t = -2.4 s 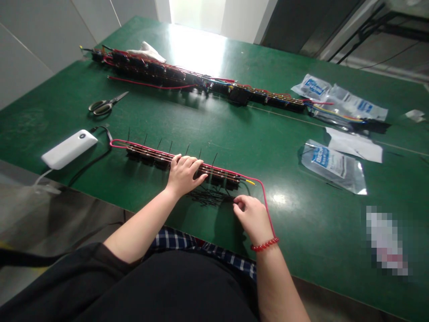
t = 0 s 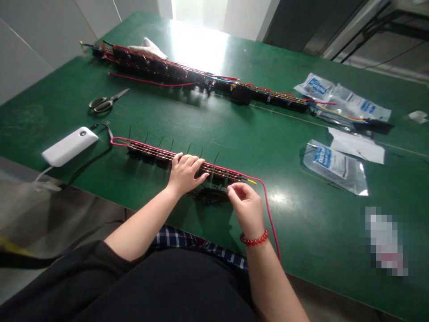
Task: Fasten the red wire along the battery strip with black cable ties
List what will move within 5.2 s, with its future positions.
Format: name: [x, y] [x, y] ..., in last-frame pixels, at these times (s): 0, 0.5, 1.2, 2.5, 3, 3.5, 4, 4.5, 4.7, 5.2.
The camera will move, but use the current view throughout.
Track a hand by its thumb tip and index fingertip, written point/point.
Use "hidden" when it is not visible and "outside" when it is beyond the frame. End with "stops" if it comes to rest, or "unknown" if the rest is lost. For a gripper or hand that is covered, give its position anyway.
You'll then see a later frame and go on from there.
black cable tie: [223, 188] [222, 190] [224, 190] [225, 189] [224, 188] [222, 188] [223, 188] [225, 186] [233, 187] [236, 184]
left hand: [207, 174]/[205, 162] [206, 174]/[205, 161] [220, 197]/[219, 191] [216, 190]/[217, 189] [215, 189]/[216, 188] [214, 186]/[215, 185] stops
right hand: [229, 187]/[228, 189] [231, 188]/[231, 189] [233, 188]/[234, 188] [233, 188]/[233, 187] [231, 188]/[230, 186] [229, 190]/[229, 187] [229, 190]/[229, 187] [235, 189]/[236, 188] [241, 187]/[241, 186] [247, 185]/[247, 185]

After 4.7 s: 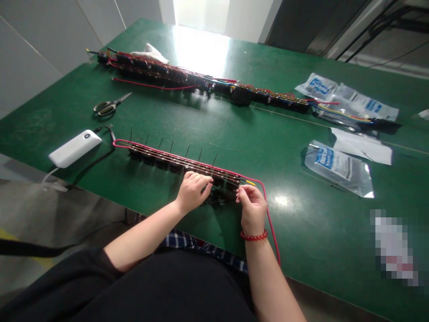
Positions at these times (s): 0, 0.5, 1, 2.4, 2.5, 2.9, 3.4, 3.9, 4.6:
black cable tie: [231, 188] [235, 185] [239, 185] [239, 187] [238, 187] [238, 185] [233, 181] [228, 179] [227, 176]
left hand: [211, 184]/[212, 182] [211, 184]/[212, 184] [223, 171]/[222, 170] stops
right hand: [239, 188]/[240, 187] [245, 186]/[246, 186] [246, 187]/[248, 188] [246, 188]/[248, 190] [246, 188]/[247, 190] [245, 187]/[245, 190] [236, 186]/[237, 189] [232, 181]/[233, 184] [229, 180]/[230, 184]

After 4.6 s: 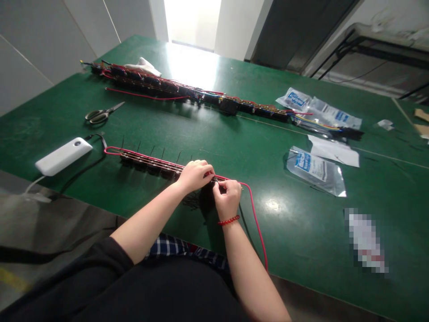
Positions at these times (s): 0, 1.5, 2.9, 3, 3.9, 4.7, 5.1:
left hand: [212, 174]/[211, 175] [215, 172]/[218, 168] [219, 174]/[217, 174] stops

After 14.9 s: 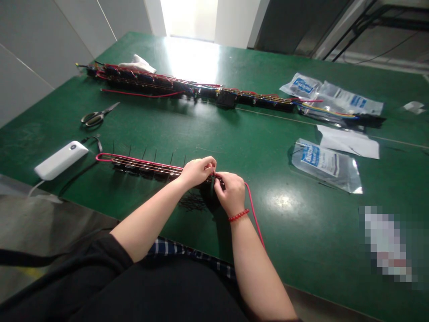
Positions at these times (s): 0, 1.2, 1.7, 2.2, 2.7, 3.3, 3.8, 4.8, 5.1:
left hand: [213, 168]/[215, 168] [212, 170]/[215, 170] [215, 168]/[214, 168] [215, 167]/[215, 167] [205, 167]/[208, 166] [180, 177]/[177, 164] [180, 177]/[177, 167] [180, 179]/[178, 165] [191, 188]/[193, 184]
right hand: [217, 180]/[215, 175] [217, 179]/[215, 175] [217, 179]/[214, 175] [217, 179]/[215, 174] [206, 184]/[216, 175] [206, 184]/[215, 175] [221, 185]/[226, 175] [246, 210]/[252, 207] [243, 207]/[249, 207]

